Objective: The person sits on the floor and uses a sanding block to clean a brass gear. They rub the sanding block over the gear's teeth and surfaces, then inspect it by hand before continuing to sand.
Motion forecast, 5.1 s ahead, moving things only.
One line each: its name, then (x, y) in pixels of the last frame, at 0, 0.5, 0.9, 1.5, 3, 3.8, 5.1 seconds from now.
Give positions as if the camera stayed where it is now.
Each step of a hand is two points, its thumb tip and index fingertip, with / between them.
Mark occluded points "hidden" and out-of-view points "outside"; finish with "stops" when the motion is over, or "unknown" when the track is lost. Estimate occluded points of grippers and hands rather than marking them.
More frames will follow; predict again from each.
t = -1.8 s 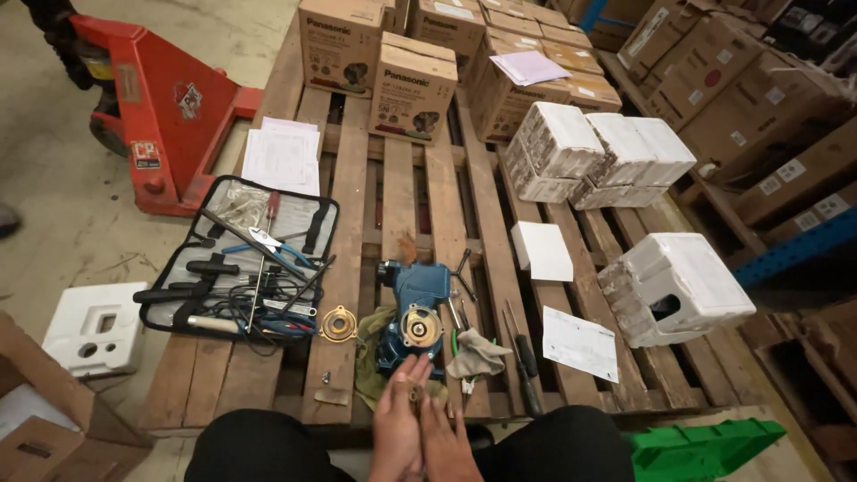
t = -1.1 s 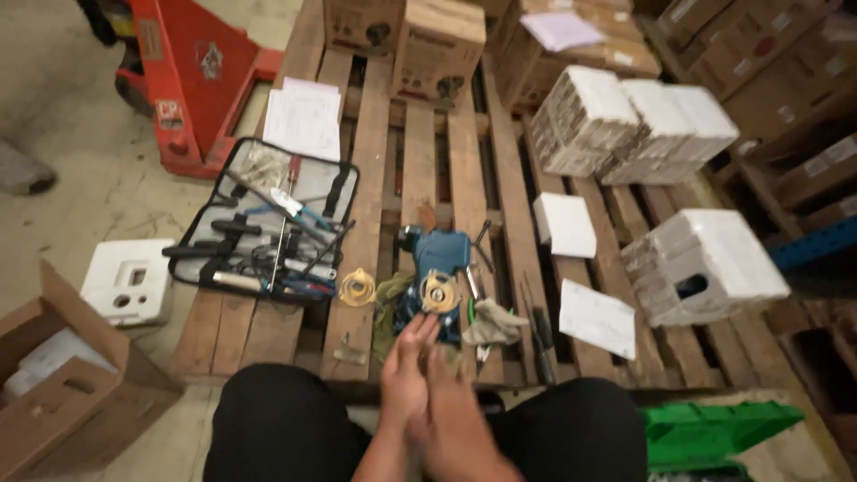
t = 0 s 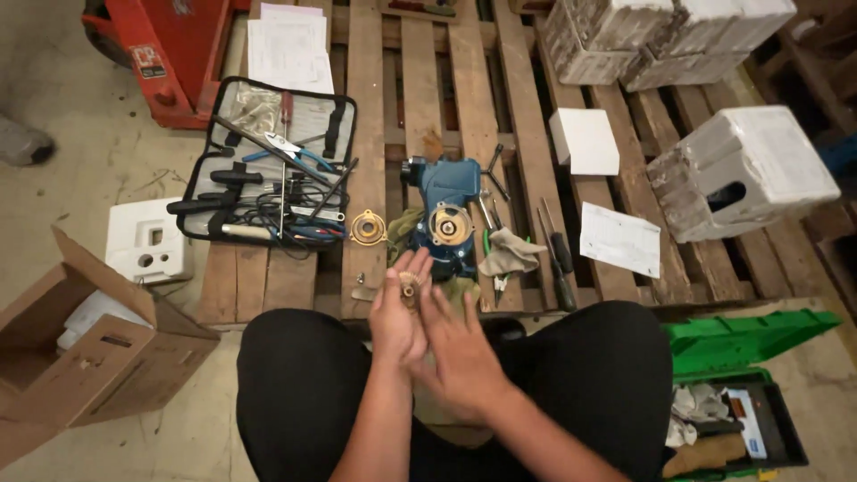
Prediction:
brass gear: (408, 289) (419, 299) (411, 296) (421, 298) (442, 307) (428, 297) (449, 305)
blue-gray sanding block: hidden hidden hidden hidden (508, 319) hidden (447, 285)
left hand: (391, 270)/(410, 251) (403, 282)/(418, 264) (396, 278)/(412, 261) (415, 272)/(432, 259) (425, 282)/(459, 258) (396, 283)/(448, 259) (421, 268)/(466, 253)
right hand: (402, 367)/(420, 295) (407, 333)/(427, 268) (411, 345)/(425, 286) (419, 340)/(430, 278) (488, 314)/(499, 304) (430, 331)/(437, 285) (466, 298)/(459, 281)

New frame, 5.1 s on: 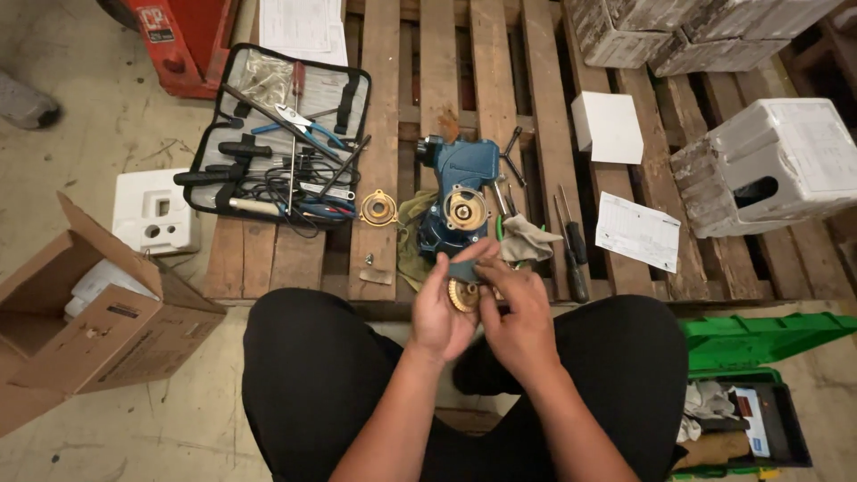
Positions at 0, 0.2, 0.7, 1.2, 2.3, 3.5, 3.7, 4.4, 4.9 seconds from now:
brass gear: (465, 292) (470, 292) (455, 285) (452, 288) (445, 280) (443, 286) (439, 283) (450, 279) (462, 295)
blue-gray sanding block: (465, 272) (477, 272) (463, 315) (464, 314) (452, 289) (454, 287) (455, 287) (469, 315) (498, 293)
left hand: (437, 252)/(484, 239) (443, 254)/(492, 241) (437, 263)/(466, 228) (439, 268)/(461, 226) (429, 257)/(453, 220) (432, 267)/(445, 226) (424, 267)/(444, 227) (431, 259)/(462, 217) (453, 271)/(475, 222)
right hand: (484, 286)/(477, 268) (492, 278)/(487, 268) (479, 320)/(469, 307) (449, 347)/(489, 285) (428, 345)/(463, 283) (425, 326)/(465, 277) (408, 377)/(452, 300) (470, 336)/(469, 313) (500, 327)/(507, 298)

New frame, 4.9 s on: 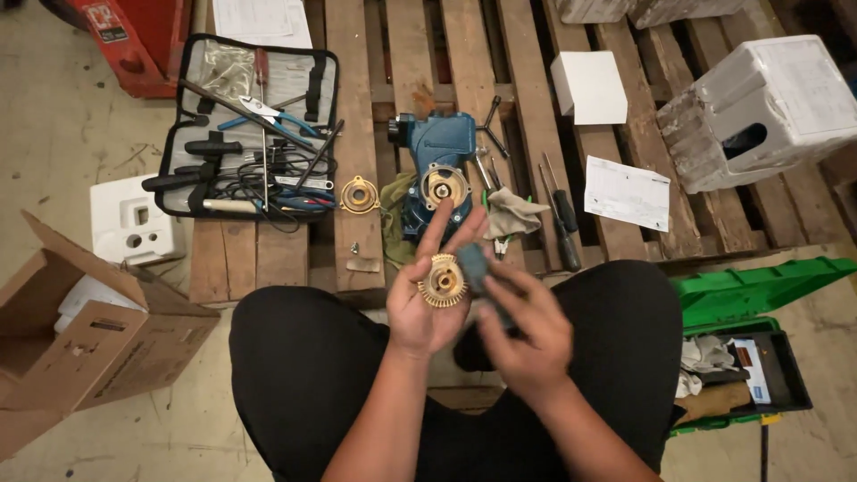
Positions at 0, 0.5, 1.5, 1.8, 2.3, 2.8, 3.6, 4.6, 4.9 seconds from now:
brass gear: (442, 280) (470, 288) (491, 279) (488, 278) (488, 285) (487, 283) (471, 253) (479, 264) (477, 263)
blue-gray sanding block: (478, 274) (483, 266) (502, 253) (496, 252) (499, 264) (490, 255) (520, 256) (512, 266) (503, 259)
left hand: (429, 256)/(450, 203) (472, 269)/(470, 209) (485, 273)/(493, 267) (487, 274)/(490, 272) (487, 276)/(483, 281) (479, 274)/(478, 283) (465, 255)/(466, 240) (465, 251)/(475, 264) (468, 250)/(475, 265)
right hand: (482, 309)/(487, 279) (481, 272)/(481, 261) (503, 261)/(510, 277) (496, 261)/(508, 276) (489, 272)/(492, 279) (485, 263)/(489, 275) (507, 243)/(515, 236) (503, 256)/(505, 248) (502, 252)/(507, 260)

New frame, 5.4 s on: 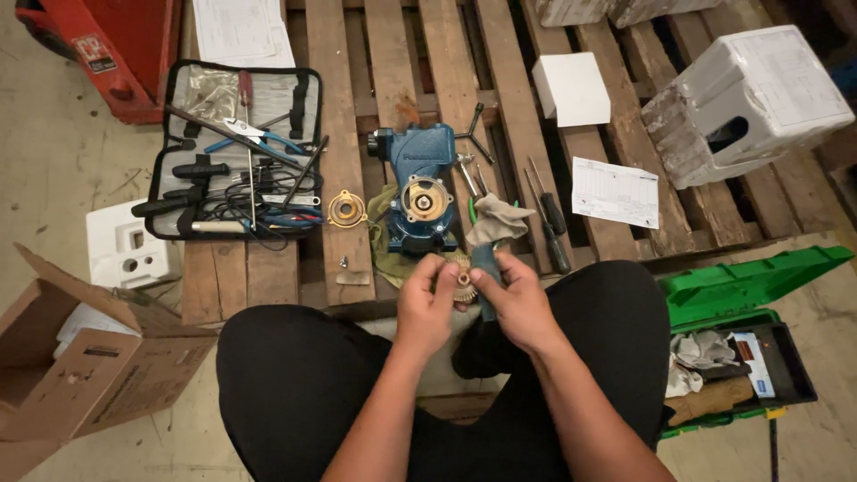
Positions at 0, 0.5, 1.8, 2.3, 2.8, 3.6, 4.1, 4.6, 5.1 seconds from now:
blue-gray sanding block: (485, 274) (488, 263) (483, 263) (489, 260) (483, 276) (487, 277) (486, 264) (482, 272) (474, 254)
left hand: (451, 266)/(461, 281) (462, 272)/(471, 289) (449, 262)/(458, 278) (457, 273)/(464, 290) (456, 267)/(468, 294) (451, 264)/(463, 279) (463, 278)/(464, 295) (456, 278)/(457, 295) (467, 284)/(467, 301)
right hand: (469, 269)/(474, 270) (478, 258)/(481, 268) (481, 261)/(488, 269) (488, 261)/(485, 255) (475, 279)/(473, 262) (472, 273)/(472, 259) (483, 263)/(490, 283) (475, 269)/(482, 283) (477, 263)/(491, 281)

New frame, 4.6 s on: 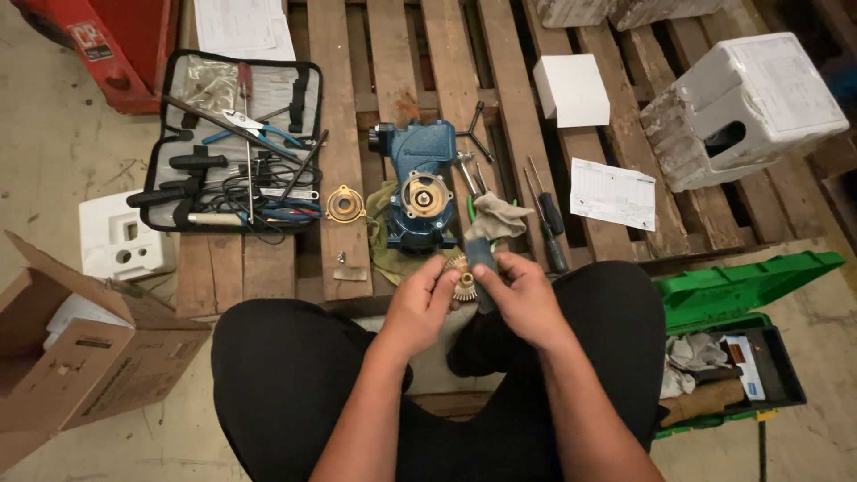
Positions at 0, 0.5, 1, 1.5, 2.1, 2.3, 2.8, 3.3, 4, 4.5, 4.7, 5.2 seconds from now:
brass gear: (463, 278) (473, 284) (465, 268) (467, 262) (403, 253) (348, 243) (360, 240) (373, 262) (379, 272) (370, 273) (381, 279) (384, 276)
blue-gray sanding block: (481, 268) (473, 249) (493, 252) (487, 261) (513, 252) (477, 264) (444, 280) (451, 277) (387, 273) (377, 273) (378, 260) (388, 262)
left hand: (455, 273)/(456, 290) (465, 280)/(465, 296) (451, 263)/(463, 277) (457, 270)/(463, 282) (403, 254)/(406, 259) (340, 250)/(345, 251) (336, 240)/(349, 251) (358, 246)/(362, 251) (358, 245)/(390, 214) (347, 242)/(375, 209) (360, 240)/(393, 210) (369, 240)/(400, 211)
right hand: (473, 265)/(480, 279) (475, 259)/(489, 278) (493, 255)/(495, 246) (483, 252)/(480, 251) (514, 240)/(509, 242) (473, 255)/(478, 251) (443, 281)/(448, 278) (450, 274)/(465, 261) (396, 310)/(393, 268) (382, 321)/(381, 266) (382, 309)/(383, 253) (390, 315)/(394, 257)

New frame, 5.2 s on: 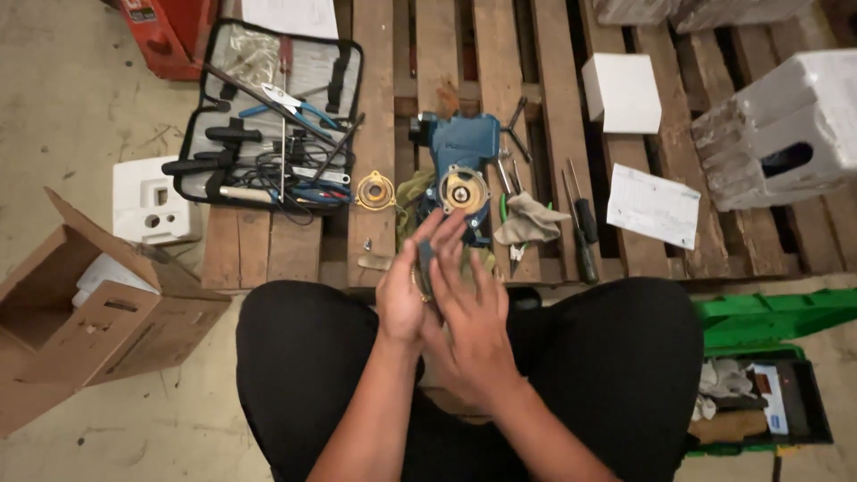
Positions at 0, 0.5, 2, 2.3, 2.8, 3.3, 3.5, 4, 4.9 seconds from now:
brass gear: (419, 278) (421, 277) (416, 272) (412, 275) (414, 282) (412, 274) (419, 280) (424, 278) (340, 253)
blue-gray sanding block: (426, 265) (427, 267) (422, 260) (417, 264) (416, 269) (414, 261) (421, 272) (538, 261) (531, 272)
left hand: (408, 240)/(441, 212) (412, 241)/(447, 215) (409, 234)/(436, 206) (407, 238)/(435, 209) (406, 242)/(441, 214) (426, 207)/(444, 196) (412, 237)/(448, 210) (402, 239)/(454, 205) (335, 255)/(326, 210)
right hand: (423, 319)/(432, 260) (428, 322)/(434, 265) (418, 315)/(428, 258) (411, 320)/(419, 259) (408, 315)/(417, 253) (410, 309)/(423, 252) (421, 316)/(429, 264) (543, 267)/(543, 265) (526, 278)/(539, 281)

